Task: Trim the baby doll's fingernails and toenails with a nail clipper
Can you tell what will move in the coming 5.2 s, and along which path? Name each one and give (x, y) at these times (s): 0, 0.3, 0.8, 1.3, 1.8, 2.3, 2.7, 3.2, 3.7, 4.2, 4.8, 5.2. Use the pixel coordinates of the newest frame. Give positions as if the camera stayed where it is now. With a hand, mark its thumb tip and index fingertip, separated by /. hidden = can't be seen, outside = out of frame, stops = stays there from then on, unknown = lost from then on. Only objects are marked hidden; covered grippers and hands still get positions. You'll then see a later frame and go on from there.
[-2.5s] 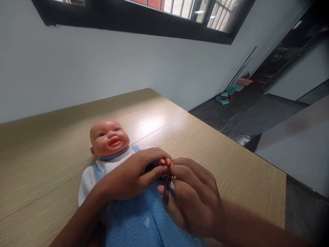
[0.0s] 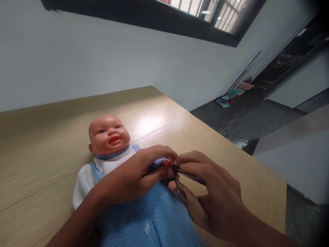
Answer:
metal nail clipper: (183, 178) (180, 175) (183, 175) (180, 176) (178, 184) (212, 194) outside hidden hidden hidden hidden hidden
baby doll in blue overalls: (130, 206) (129, 208) (130, 206) (130, 206) (129, 208) (138, 216) outside outside outside outside outside outside
left hand: (173, 169)/(178, 171) (171, 172)/(175, 175) (174, 171)/(173, 166) (173, 176)/(172, 174) (170, 178)/(172, 180) (169, 182)/(172, 185) outside/(189, 223) outside unknown
right hand: (174, 179)/(177, 183) (172, 175)/(172, 177) (174, 180)/(177, 168) (173, 181)/(176, 181) (174, 186)/(172, 185) (201, 202)/(210, 193) outside unknown

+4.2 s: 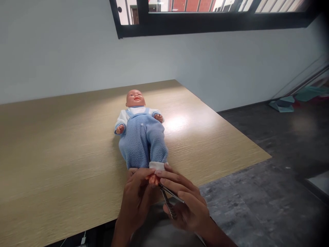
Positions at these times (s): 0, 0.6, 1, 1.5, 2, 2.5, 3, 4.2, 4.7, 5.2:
metal nail clipper: (169, 197) (164, 200) (166, 192) (165, 194) (160, 194) (158, 192) (150, 194) (153, 200) (149, 197) (142, 203)
right hand: (163, 207)/(159, 181) (161, 203)/(157, 196) (162, 202)/(157, 179) (161, 198)/(158, 191) (159, 197)/(154, 181) (158, 194)/(153, 178) (155, 192)/(145, 184) (159, 200)/(153, 203) (153, 201)/(141, 204) (149, 196)/(140, 188)

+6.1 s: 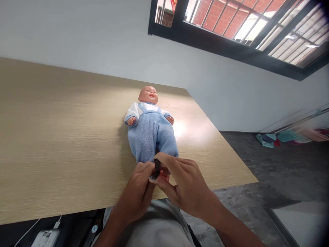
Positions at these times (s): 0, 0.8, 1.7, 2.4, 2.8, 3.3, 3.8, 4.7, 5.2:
metal nail clipper: (156, 169) (169, 167) (168, 170) (172, 171) (173, 171) (173, 180) (164, 184) (163, 187) (161, 185)
left hand: (156, 175)/(162, 182) (157, 181)/(161, 174) (152, 179)/(162, 180) (154, 168)/(155, 170) (153, 168)/(152, 165) (155, 169)/(157, 164) (155, 171)/(157, 165) (155, 170)/(156, 168) (155, 171)/(156, 169)
right hand: (152, 174)/(154, 166) (165, 177)/(167, 152) (165, 176)/(169, 157) (172, 177)/(179, 160) (175, 181)/(182, 160) (173, 185)/(166, 177) (172, 178)/(161, 192) (167, 185)/(161, 189) (163, 185)/(157, 195)

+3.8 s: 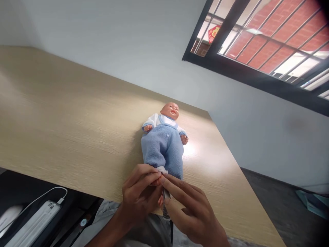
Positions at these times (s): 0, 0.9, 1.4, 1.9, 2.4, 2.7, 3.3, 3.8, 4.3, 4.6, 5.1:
metal nail clipper: (166, 197) (164, 200) (163, 197) (160, 198) (179, 177) (177, 179) (195, 177) (182, 177) (182, 173) (180, 174) (177, 177)
left hand: (159, 181)/(164, 175) (160, 180)/(162, 178) (160, 182)/(162, 179) (159, 183)/(161, 182) (160, 177)/(156, 176) (166, 172)/(163, 175) (169, 162)/(169, 159) (168, 161)/(170, 159) stops
right hand: (175, 194)/(161, 203) (168, 199)/(162, 201) (164, 198)/(156, 205) (162, 202)/(153, 205) (178, 179)/(179, 165) (176, 181)/(175, 167) (193, 182)/(200, 169) (179, 181)/(191, 175) (182, 177)/(187, 171) (187, 179)/(179, 176) (183, 180)/(175, 183)

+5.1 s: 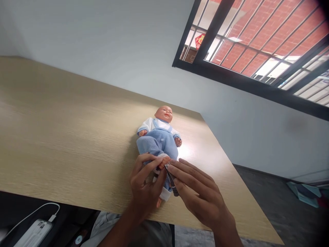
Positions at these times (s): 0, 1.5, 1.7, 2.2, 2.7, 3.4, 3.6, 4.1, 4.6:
metal nail clipper: (172, 180) (176, 178) (173, 181) (170, 184) (169, 183) (179, 172) (179, 171) (181, 160) (163, 121)
left hand: (163, 165)/(165, 160) (161, 167)/(162, 167) (161, 167)/(161, 168) (161, 168)/(161, 168) (161, 168)/(161, 169) (149, 190)/(160, 190) (148, 195)/(155, 195) (157, 191)/(157, 194) (147, 136)/(151, 129)
right hand: (178, 183)/(170, 186) (181, 183)/(174, 179) (179, 183)/(171, 180) (175, 184)/(170, 189) (174, 182)/(169, 190) (177, 177)/(181, 168) (177, 177)/(181, 167) (179, 167)/(183, 154) (164, 126)/(163, 117)

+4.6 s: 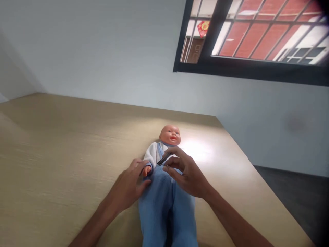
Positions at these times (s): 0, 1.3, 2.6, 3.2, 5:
metal nail clipper: (164, 161) (162, 156) (160, 153) (164, 153) (157, 156)
baby doll in blue overalls: (168, 189) (170, 170) (168, 171) (168, 167) hidden
left hand: (148, 178)/(153, 167) (156, 156)/(159, 153) (156, 159)/(158, 152) (156, 153)/(154, 151) unknown
right hand: (166, 167)/(164, 156) (161, 166)/(168, 148) (162, 158)/(156, 154) (165, 159)/(167, 145) (163, 160)/(153, 158)

